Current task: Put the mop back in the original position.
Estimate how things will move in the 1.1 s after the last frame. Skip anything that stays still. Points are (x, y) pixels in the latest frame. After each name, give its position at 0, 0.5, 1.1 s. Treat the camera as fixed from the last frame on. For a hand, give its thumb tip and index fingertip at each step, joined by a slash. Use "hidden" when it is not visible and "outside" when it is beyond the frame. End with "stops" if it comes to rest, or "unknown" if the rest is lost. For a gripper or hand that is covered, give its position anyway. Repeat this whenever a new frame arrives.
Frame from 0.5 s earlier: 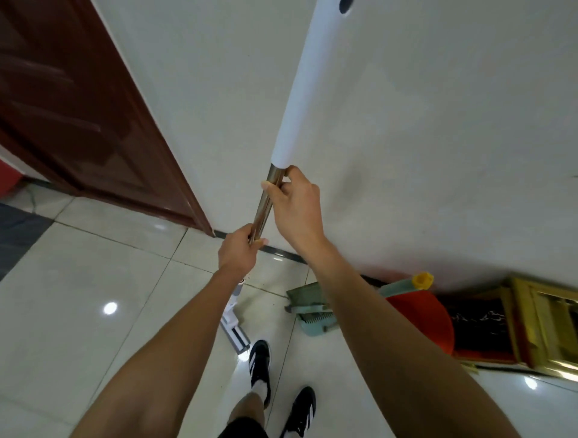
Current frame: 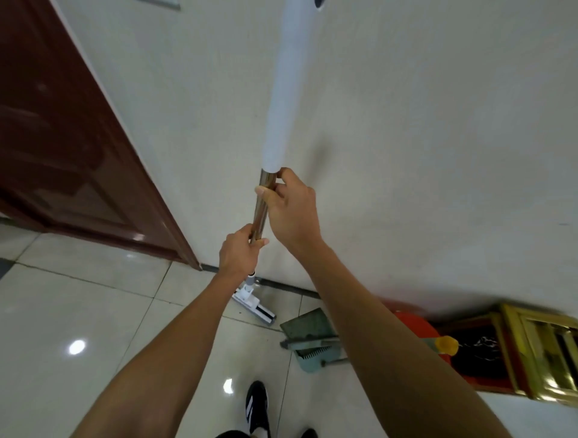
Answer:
white and steel flat mop: (266, 190) (266, 166) (282, 162)
left hand: (265, 236)/(258, 239) (265, 216)/(260, 217) (273, 219)/(266, 207)
right hand: (262, 185)/(269, 188) (261, 166)/(264, 170) (282, 159)/(284, 149)

